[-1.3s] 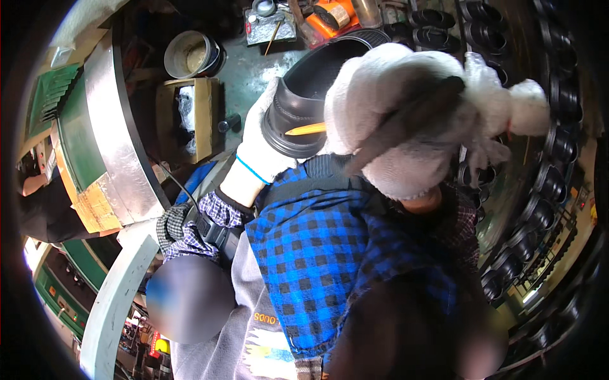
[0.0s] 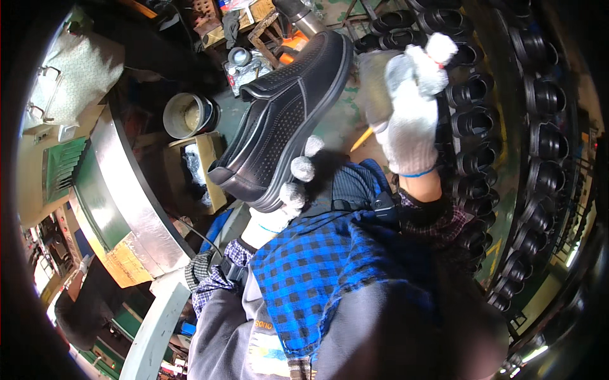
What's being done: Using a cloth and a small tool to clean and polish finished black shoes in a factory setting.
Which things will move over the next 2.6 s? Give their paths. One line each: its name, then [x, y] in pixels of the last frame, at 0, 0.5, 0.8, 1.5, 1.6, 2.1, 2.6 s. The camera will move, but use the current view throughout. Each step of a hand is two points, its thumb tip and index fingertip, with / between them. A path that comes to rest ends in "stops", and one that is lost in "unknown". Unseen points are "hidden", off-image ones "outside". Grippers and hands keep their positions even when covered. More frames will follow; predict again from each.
black slip-on shoe: [281, 119] [294, 116] [314, 140] [305, 169] [295, 175] [232, 182] [220, 213]
stained white polishing cloth: [395, 78] [377, 81] [401, 68] [369, 96] [351, 99] [270, 103] [260, 70]
small yellow stick tool: [363, 139] [371, 123] [376, 116] [310, 124] [304, 126] [280, 130] hidden
left hand: [248, 150]/[306, 129] [252, 136]/[305, 123] [242, 183]/[268, 135] [272, 202]/[289, 160] [266, 196]/[278, 161] [216, 194]/[221, 192] [206, 217]/[206, 223]
right hand: [389, 76]/[399, 52] [358, 91]/[363, 81] [403, 88]/[402, 58] [375, 106]/[368, 88] [353, 107]/[344, 88] [265, 102]/[266, 102] [257, 71]/[268, 77]

